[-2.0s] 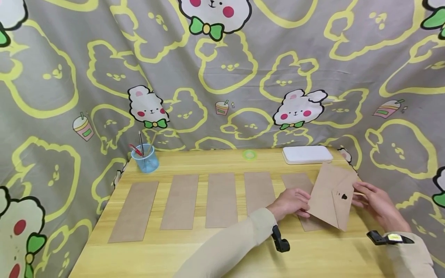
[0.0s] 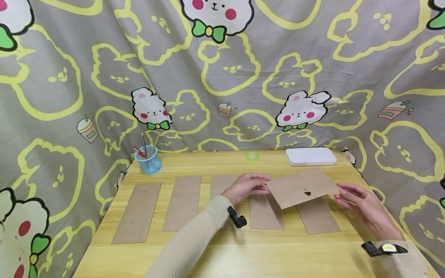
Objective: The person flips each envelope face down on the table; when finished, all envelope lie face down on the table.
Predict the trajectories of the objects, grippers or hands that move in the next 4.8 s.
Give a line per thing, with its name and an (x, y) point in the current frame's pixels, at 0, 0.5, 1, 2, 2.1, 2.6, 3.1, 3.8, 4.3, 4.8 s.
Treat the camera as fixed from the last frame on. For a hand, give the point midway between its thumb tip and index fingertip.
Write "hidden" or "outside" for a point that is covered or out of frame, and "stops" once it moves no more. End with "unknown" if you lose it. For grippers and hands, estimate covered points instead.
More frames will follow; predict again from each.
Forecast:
brown kraft envelope with heart seal: (302, 188) (307, 177) (305, 175) (316, 182) (318, 182) (328, 185) (338, 192) (352, 200) (356, 204) (354, 204)
left hand: (270, 183) (271, 174) (268, 169) (286, 171) (290, 172) (309, 186) (327, 193) (338, 199) (347, 211) (347, 212)
right hand: (343, 190) (349, 182) (346, 185) (355, 192) (357, 193) (367, 200) (378, 206) (396, 217) (400, 223) (395, 224)

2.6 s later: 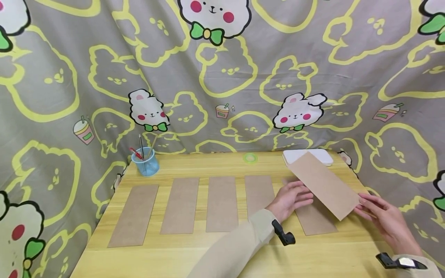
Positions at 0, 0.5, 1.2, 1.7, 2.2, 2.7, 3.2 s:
brown kraft envelope with heart seal: (325, 185) (335, 193) (348, 200) (352, 205) (350, 204) (344, 202) (344, 202)
left hand: (306, 187) (324, 194) (335, 200) (344, 212) (344, 212) (321, 199) (282, 180)
right hand: (362, 200) (374, 206) (391, 217) (395, 222) (390, 223) unknown

